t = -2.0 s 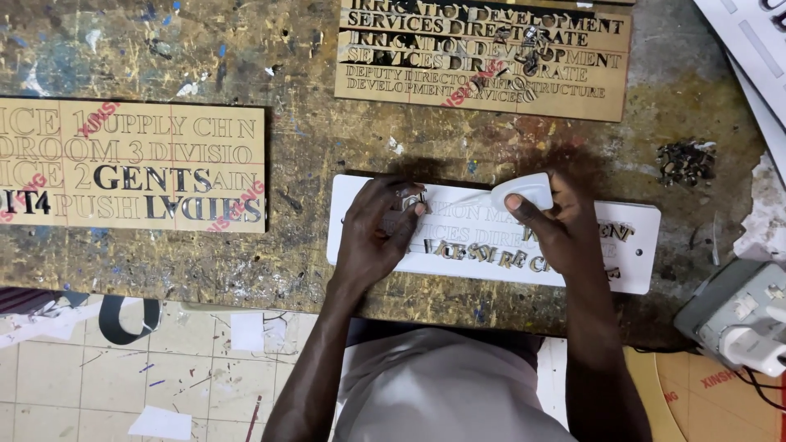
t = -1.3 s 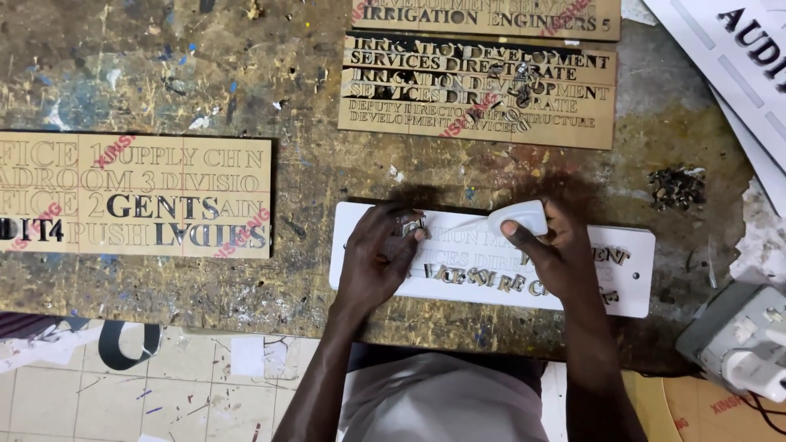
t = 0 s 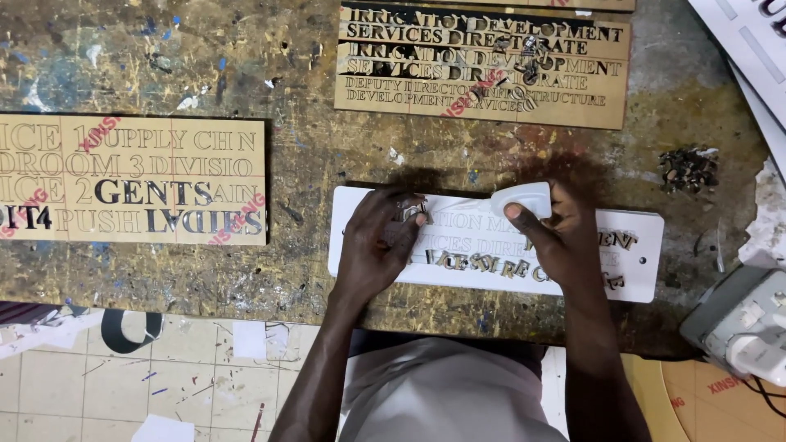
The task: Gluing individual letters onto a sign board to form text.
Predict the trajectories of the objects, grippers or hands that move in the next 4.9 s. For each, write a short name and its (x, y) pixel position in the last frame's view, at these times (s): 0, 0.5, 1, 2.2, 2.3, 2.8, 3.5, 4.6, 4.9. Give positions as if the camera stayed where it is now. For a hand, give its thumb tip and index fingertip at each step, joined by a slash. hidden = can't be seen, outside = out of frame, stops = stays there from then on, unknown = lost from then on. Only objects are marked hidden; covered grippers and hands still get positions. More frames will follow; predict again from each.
white glue bottle with thin nozzle: (521, 199) (538, 202) (533, 202) (551, 192) (539, 180) (534, 161) stops
small cut-out letter T: (413, 211) (413, 212) (412, 210) (413, 217) (412, 217) (417, 219) (432, 221) (460, 241) (465, 244)
left hand: (418, 218)/(422, 199) (419, 219)/(422, 201) (418, 217)/(420, 202) (418, 223)/(420, 207) (417, 223)/(419, 207) (422, 228)/(417, 200) (430, 231)/(425, 199) (449, 249)/(454, 212) (453, 251)/(457, 217)
right hand: (510, 208)/(517, 193) (526, 212)/(530, 199) (522, 210)/(527, 201) (525, 208)/(549, 168) (527, 204)/(547, 164) (538, 187)/(579, 136) (453, 224)/(437, 207) (477, 237)/(466, 237) (490, 247)/(479, 237)

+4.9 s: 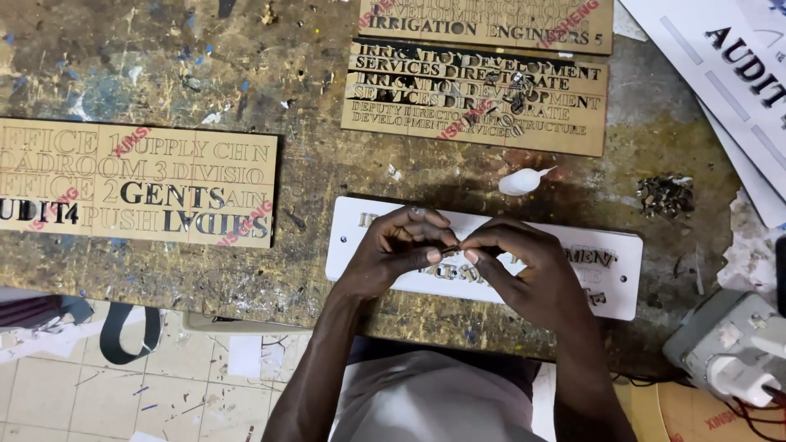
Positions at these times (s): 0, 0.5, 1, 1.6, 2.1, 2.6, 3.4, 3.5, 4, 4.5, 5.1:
small cut-out letter T: (451, 249) (442, 256) (453, 254) (458, 253) (445, 239) (439, 229) (425, 227) stops
left hand: (440, 255)/(445, 225) (433, 262)/(435, 232) (446, 270)/(443, 246) (446, 265)/(456, 251) (442, 251)/(448, 216) (417, 244)/(422, 230) (411, 233)/(419, 227) stops
right hand: (472, 251)/(462, 242) (463, 262)/(450, 251) (465, 258)/(457, 252) (472, 253)/(460, 246) (459, 249)/(448, 232) (444, 234)/(442, 220) (435, 232)/(427, 219) stops

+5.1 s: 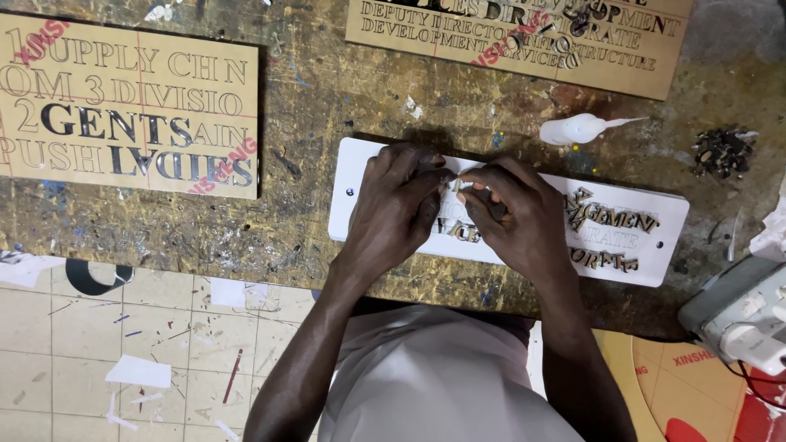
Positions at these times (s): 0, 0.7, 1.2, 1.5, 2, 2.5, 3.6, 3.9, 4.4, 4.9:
white glue bottle with thin nozzle: (574, 129) (574, 129) (574, 129) (574, 129) (574, 129) (574, 129) (574, 129) (574, 129) (601, 124) (604, 188)
small cut-out letter I: hidden hidden hidden hidden hidden hidden (566, 211) (532, 204) (471, 192) (402, 178)
left hand: (442, 189)/(450, 183) (440, 190)/(448, 182) (446, 186)/(450, 181) (452, 181)/(452, 179) (455, 184)/(450, 182) (455, 184)/(453, 182) (463, 190)/(466, 172) (549, 222)/(568, 203) (537, 217)/(547, 194) (402, 186)/(397, 167)
right hand: (467, 192)/(460, 178) (466, 192)/(458, 178) (467, 192)/(460, 178) (468, 191)/(459, 176) (470, 191)/(461, 176) (483, 184)/(472, 164) (626, 204)/(627, 186) (588, 165)/(645, 115) (598, 145)/(627, 101) (603, 200)/(612, 172)

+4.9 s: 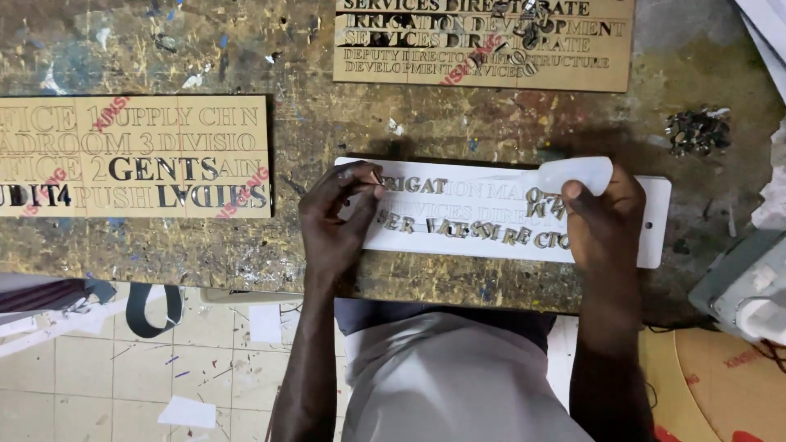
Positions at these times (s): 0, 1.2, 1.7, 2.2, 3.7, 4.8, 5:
white glue bottle with thin nozzle: (575, 176) (540, 188) (539, 189) (539, 191) (589, 167) (550, 112) (550, 112)
small cut-out letter I: (375, 178) (435, 182) (435, 181) (435, 182) (419, 180) (445, 213) (449, 218)
left hand: (379, 187)/(373, 172) (434, 197)/(437, 183) (433, 195)/(438, 180) (435, 195)/(438, 181) (416, 197)/(415, 175) (444, 227)/(446, 192) (448, 233)/(451, 200)
right hand: (571, 184)/(578, 160) (532, 194)/(545, 179) (533, 195)/(546, 180) (533, 196)/(547, 183) (569, 180)/(604, 159) (461, 221)/(450, 205) (463, 222)/(452, 207)

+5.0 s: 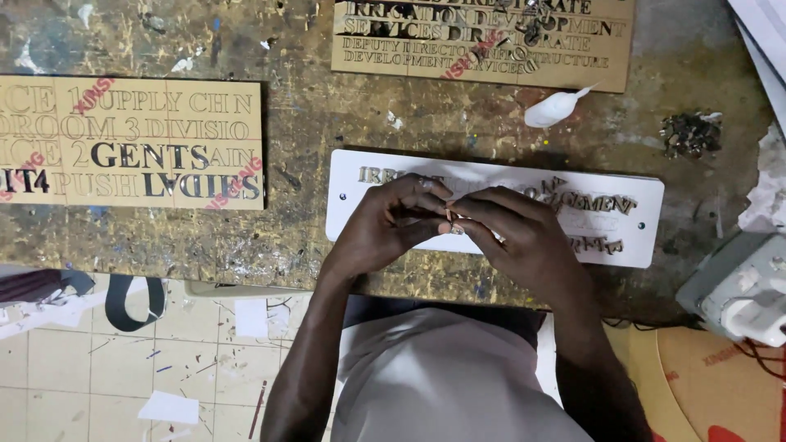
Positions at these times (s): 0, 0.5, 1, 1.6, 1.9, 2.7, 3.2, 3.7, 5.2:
small cut-out letter I: (448, 214) (463, 183) (448, 183) (443, 181) (442, 181) (445, 182) hidden hidden hidden
left hand: (445, 229)/(450, 195) (423, 197)/(423, 181) (418, 177)/(423, 174) (415, 185)/(427, 175) (414, 186)/(429, 173) (423, 193)/(434, 189) (431, 202)/(439, 194) (432, 203)/(442, 196) (493, 202)/(500, 196)
right hand: (462, 219)/(452, 203) (472, 190)/(464, 174) (454, 190)/(450, 172) (452, 184)/(447, 166) (450, 187)/(447, 169) (451, 186)/(447, 168) (451, 188)/(449, 172) (460, 189)/(451, 170) (595, 154)/(600, 135)

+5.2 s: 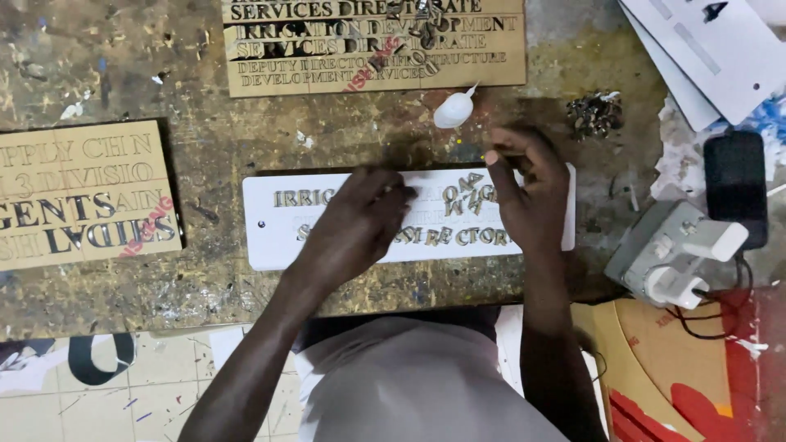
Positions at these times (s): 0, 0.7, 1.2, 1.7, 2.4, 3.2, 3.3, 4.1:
white glue bottle with thin nozzle: (453, 110) (464, 107) (481, 175) (471, 186) (466, 192) (461, 192) stops
small cut-out letter O: (451, 194) (363, 183) (298, 174) (308, 181) (297, 180) stops
left hand: (406, 210)/(412, 203) (447, 203)/(457, 186) (287, 184)/(299, 162) (311, 192)/(305, 168) (300, 187)/(296, 165) stops
right hand: (492, 151)/(494, 132) (454, 120)/(463, 79) (462, 193)/(477, 160) (455, 200)/(467, 176) (454, 201)/(465, 179) (451, 202)/(463, 182) stops

